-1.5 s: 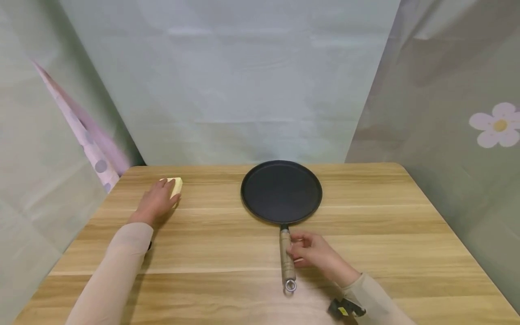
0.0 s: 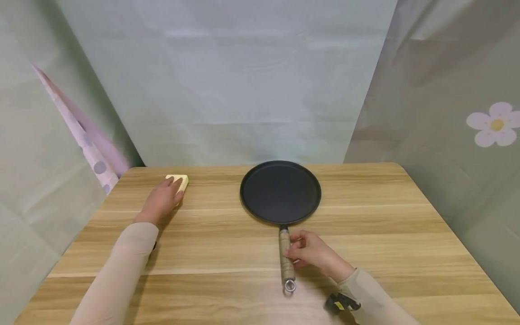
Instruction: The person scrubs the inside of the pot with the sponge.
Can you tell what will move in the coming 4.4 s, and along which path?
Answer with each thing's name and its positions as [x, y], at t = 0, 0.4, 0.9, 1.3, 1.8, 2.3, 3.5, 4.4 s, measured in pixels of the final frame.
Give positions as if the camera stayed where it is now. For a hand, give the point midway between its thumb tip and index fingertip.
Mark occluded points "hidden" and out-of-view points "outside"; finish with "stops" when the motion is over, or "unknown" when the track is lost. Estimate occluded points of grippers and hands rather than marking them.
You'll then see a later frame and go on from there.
yellow sponge: [176, 184] [184, 181] [200, 177] [215, 173] [239, 174] [257, 177] [269, 190] [271, 193]
left hand: [172, 185] [179, 183] [194, 179] [211, 177] [233, 179] [251, 182] [264, 196] [266, 202]

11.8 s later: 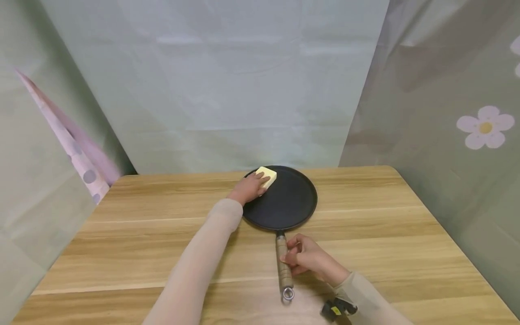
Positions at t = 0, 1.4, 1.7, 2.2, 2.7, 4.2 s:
yellow sponge: [264, 178] [259, 185] [259, 187] [260, 191] [263, 195] [287, 203]
left hand: [259, 184] [254, 192] [255, 194] [257, 199] [259, 204] [284, 213]

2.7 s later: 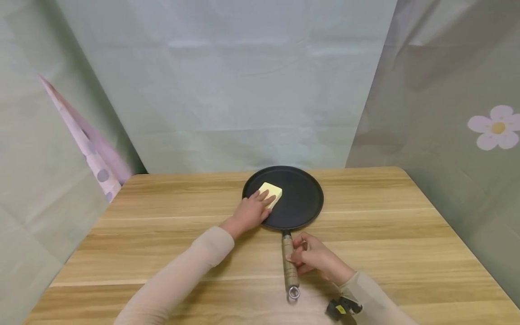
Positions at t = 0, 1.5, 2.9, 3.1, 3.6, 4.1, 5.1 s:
yellow sponge: [269, 195] [292, 203] [308, 200] [308, 202] [305, 207] [294, 207] [262, 183]
left hand: [265, 204] [290, 213] [304, 210] [301, 213] [295, 217] [283, 217] [256, 189]

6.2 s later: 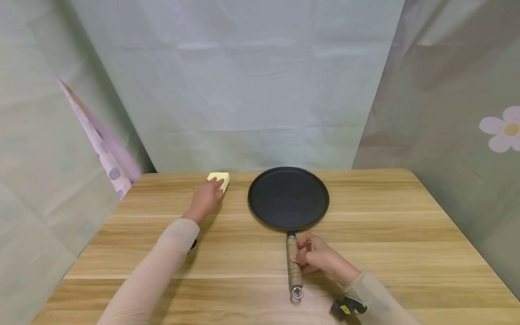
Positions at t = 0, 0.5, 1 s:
yellow sponge: [218, 181] [207, 187] [207, 188]
left hand: [213, 185] [202, 188] [204, 191]

